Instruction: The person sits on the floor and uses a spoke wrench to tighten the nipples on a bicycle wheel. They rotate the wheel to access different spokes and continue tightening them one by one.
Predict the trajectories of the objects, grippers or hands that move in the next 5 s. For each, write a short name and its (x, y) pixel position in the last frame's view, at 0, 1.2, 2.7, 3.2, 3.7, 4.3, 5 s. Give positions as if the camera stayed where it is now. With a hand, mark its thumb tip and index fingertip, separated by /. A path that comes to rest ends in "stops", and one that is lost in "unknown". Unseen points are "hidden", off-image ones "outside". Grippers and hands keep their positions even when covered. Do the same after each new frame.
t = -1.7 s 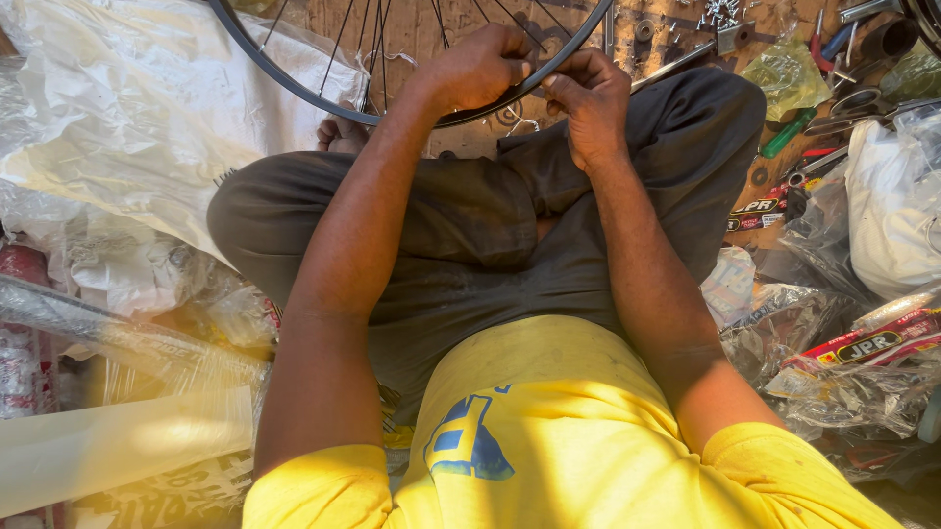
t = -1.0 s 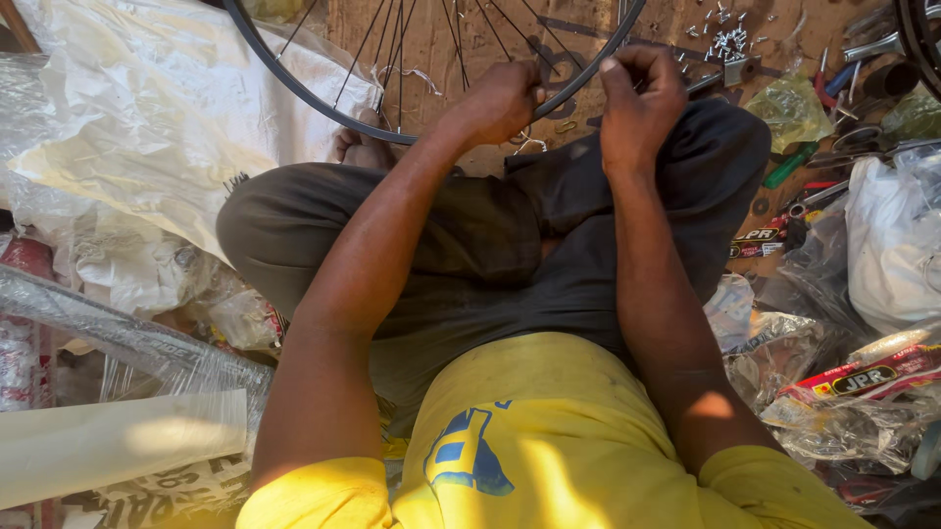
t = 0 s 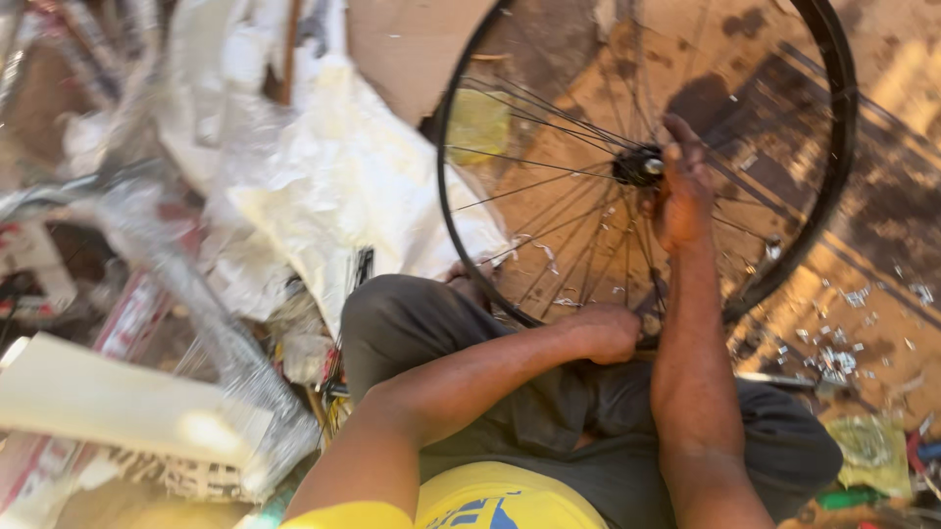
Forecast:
left hand: (623, 348)/(618, 345) (608, 343)/(606, 339) (649, 257)/(641, 248) (645, 261)/(639, 248) (653, 244)/(646, 238) (639, 243)/(638, 229) (589, 303)/(581, 298)
right hand: (673, 147)/(671, 120) (703, 189)/(689, 193) (665, 249)/(668, 244) (660, 241)/(673, 239) (652, 272)/(654, 258) (618, 294)/(625, 270) (691, 281)/(689, 272)

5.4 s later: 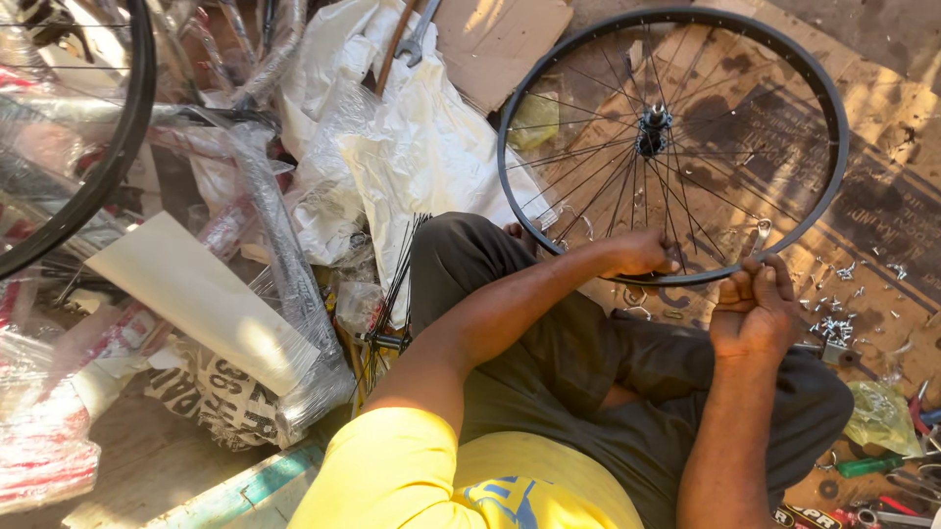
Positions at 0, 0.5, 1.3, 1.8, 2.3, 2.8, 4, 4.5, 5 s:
black spoked bicycle wheel: (656, 132) (670, 124) (666, 132) (667, 134) (601, 209) (655, 192) (660, 177) (671, 136) (676, 153)
left hand: (676, 273)/(667, 271) (687, 266)/(683, 262) (691, 267)/(681, 260) (691, 265)/(680, 261) (663, 266)/(655, 258) (706, 285)/(691, 283) (696, 289)/(690, 287) (693, 273)/(671, 275) (664, 272)/(647, 276)
right hand: (768, 272)/(768, 266) (681, 290)/(683, 282) (675, 285)/(686, 289) (679, 286)/(695, 290) (696, 293)/(707, 289) (692, 299)/(703, 297) unknown

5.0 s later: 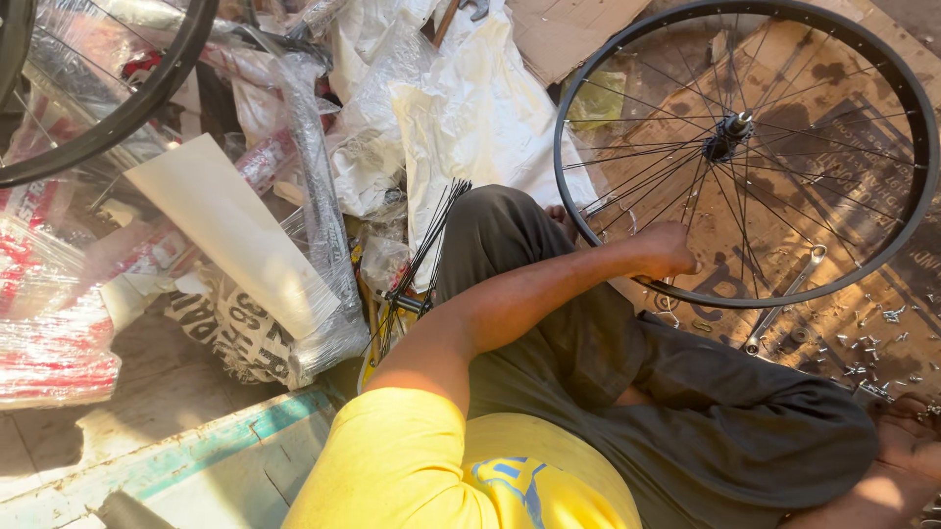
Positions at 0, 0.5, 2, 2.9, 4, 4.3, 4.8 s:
left hand: (686, 267)/(666, 269) (709, 272)/(698, 260) (741, 278)/(726, 275) (735, 277)/(721, 274) (726, 273)/(713, 272) (735, 277)/(720, 273) (731, 273)/(721, 270)

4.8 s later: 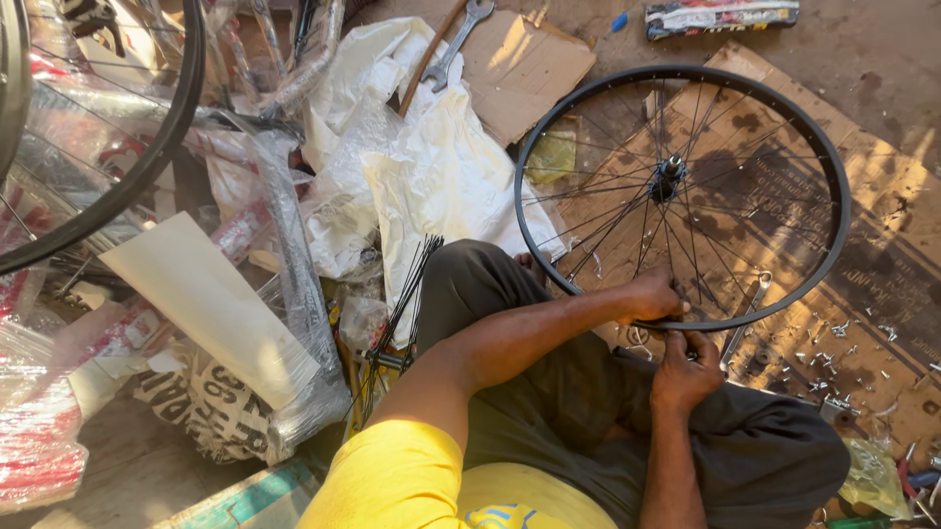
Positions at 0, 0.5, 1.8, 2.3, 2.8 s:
black spoked bicycle wheel: (669, 181) (670, 176) (672, 188) (665, 239) (636, 261)
left hand: (689, 305)/(680, 303) (692, 313)/(679, 307) (673, 339)/(681, 326) (684, 347)/(661, 341) (671, 339)/(662, 331)
right hand: (676, 329)/(682, 327) (674, 331)/(683, 331) (755, 356)/(750, 347) (805, 378)/(813, 377) (791, 364)/(790, 368)

